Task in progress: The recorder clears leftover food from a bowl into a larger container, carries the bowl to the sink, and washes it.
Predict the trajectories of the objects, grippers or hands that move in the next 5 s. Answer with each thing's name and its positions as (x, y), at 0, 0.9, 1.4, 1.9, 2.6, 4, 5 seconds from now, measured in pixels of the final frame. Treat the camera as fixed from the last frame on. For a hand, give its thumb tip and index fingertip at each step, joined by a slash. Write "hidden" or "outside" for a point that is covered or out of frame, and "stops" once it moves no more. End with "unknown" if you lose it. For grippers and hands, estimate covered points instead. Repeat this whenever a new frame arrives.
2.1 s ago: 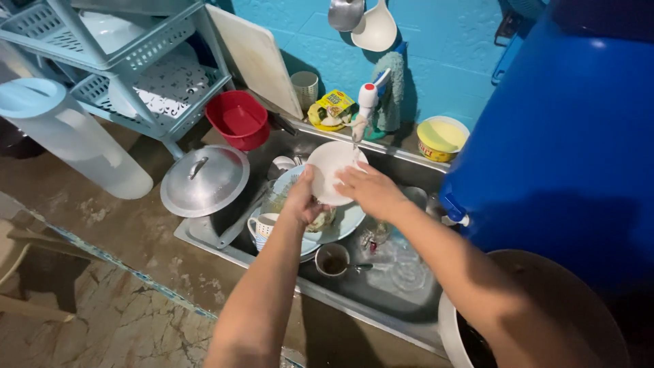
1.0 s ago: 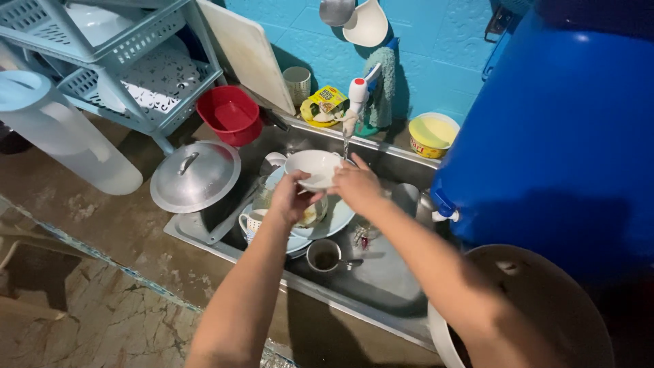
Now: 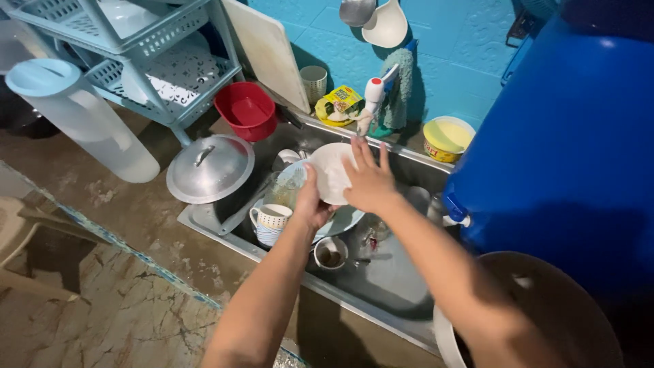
small white bowl: (333, 173) (337, 173) (344, 154) (350, 161) (333, 152) (311, 173) (189, 194)
left hand: (305, 164)/(332, 166) (310, 152)/(317, 154) (376, 179)/(381, 151) (349, 150)/(343, 163) (318, 148)/(333, 154) (294, 194)/(294, 162) (247, 218)/(259, 220)
right hand: (341, 192)/(343, 159) (342, 184)/(340, 182) (386, 156)/(373, 152) (380, 148)/(362, 156) (337, 183)/(332, 180) (353, 76)/(364, 62) (236, 183)/(200, 165)

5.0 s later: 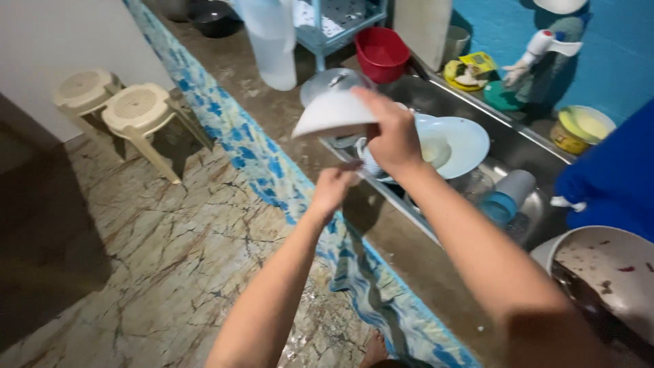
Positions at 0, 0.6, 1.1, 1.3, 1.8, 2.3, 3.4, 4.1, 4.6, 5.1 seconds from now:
small white bowl: (335, 113) (191, 194) (26, 305) outside outside outside outside outside outside outside
left hand: (350, 163)/(356, 170) (163, 199)/(185, 189) outside/(24, 297) outside outside outside outside outside outside outside
right hand: (375, 119)/(357, 90) (222, 192)/(222, 186) (71, 289)/(75, 267) (13, 310)/outside outside outside outside outside outside outside

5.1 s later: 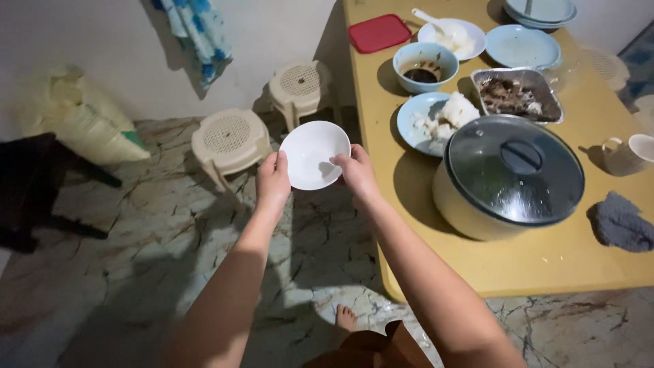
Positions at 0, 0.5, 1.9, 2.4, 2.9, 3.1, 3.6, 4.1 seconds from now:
small white bowl: (314, 155) (339, 95) (348, 15) (365, 43) (356, 62) (364, 70) (391, 74) (391, 74)
light blue sauce bowl: (425, 67) (425, 67) (425, 67) (425, 67) (428, 136) (431, 125) (452, 127) (442, 126)
left hand: (282, 153)/(289, 160) (303, 147)/(329, 156) (361, 75)/(368, 87) (366, 92)/(364, 93) (359, 109)/(359, 108) (368, 118)/(369, 118) (392, 114)/(385, 108) (417, 90)/(415, 101)
right hand: (336, 158)/(338, 154) (356, 150)/(334, 122) (390, 111)/(400, 89) (391, 141)/(388, 156) (412, 161)/(414, 159) (419, 152)/(418, 153) (440, 156)/(438, 158) (439, 156)/(436, 158)

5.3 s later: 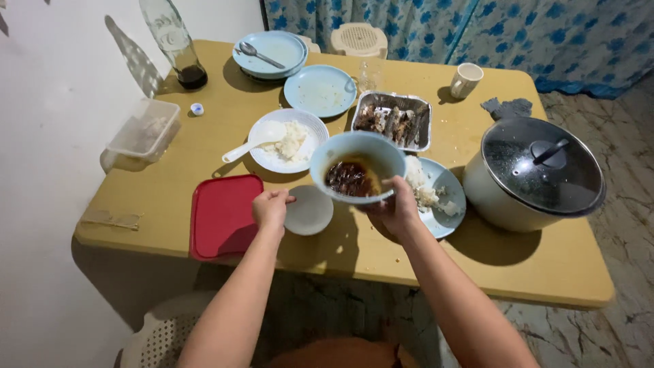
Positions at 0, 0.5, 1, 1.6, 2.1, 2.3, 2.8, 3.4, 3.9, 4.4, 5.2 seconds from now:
small white bowl: (307, 210) (307, 210) (307, 210) (307, 210) (307, 210) (307, 210) (317, 215) (324, 209) (322, 218) (319, 219) (318, 228)
light blue sauce bowl: (358, 168) (381, 165) (395, 158) (401, 159) (384, 166) (371, 170) (354, 174) (345, 174) (326, 186) (324, 187) (357, 180)
left hand: (285, 189)/(286, 191) (297, 203)/(296, 204) (297, 210)/(295, 206) (347, 221)/(342, 209) (305, 193)/(307, 187) (296, 190)/(294, 188) (295, 209)/(289, 207) (295, 214)/(288, 203) (301, 213)/(295, 207) (302, 213)/(294, 210) (291, 202)/(289, 204)
right hand: (386, 184)/(375, 185) (403, 188)/(391, 189) (415, 187)/(407, 178) (420, 187)/(409, 179) (400, 205)/(395, 192) (394, 206)/(393, 204) (380, 207)/(381, 196) (361, 207)/(371, 158) (347, 227)/(327, 186) (343, 228)/(328, 182) (382, 205)/(386, 190)

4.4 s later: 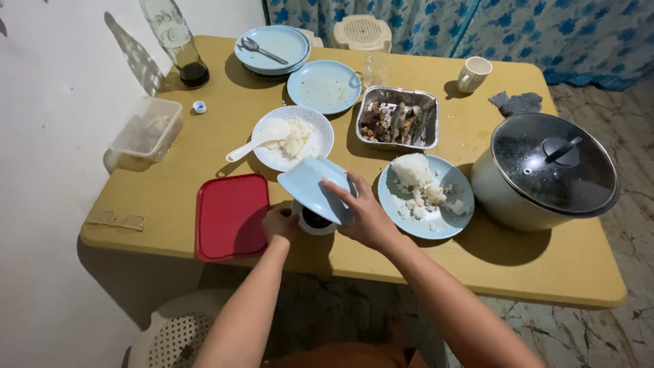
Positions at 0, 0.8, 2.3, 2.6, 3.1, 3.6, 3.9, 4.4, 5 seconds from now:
light blue sauce bowl: (319, 190) (349, 178) (504, 253) (570, 280) (645, 289) (647, 253) outside outside outside
left hand: (298, 214)/(290, 211) (286, 202)/(285, 205) (475, 228)/(479, 226) (542, 252)/(543, 251) (634, 260)/(624, 262) (637, 222)/(620, 231) (640, 208)/(624, 220) outside outside
right hand: (340, 227)/(324, 182) (378, 202)/(382, 186) (565, 284)/(524, 260) (638, 315)/(583, 289) outside/(651, 308) outside outside outside outside

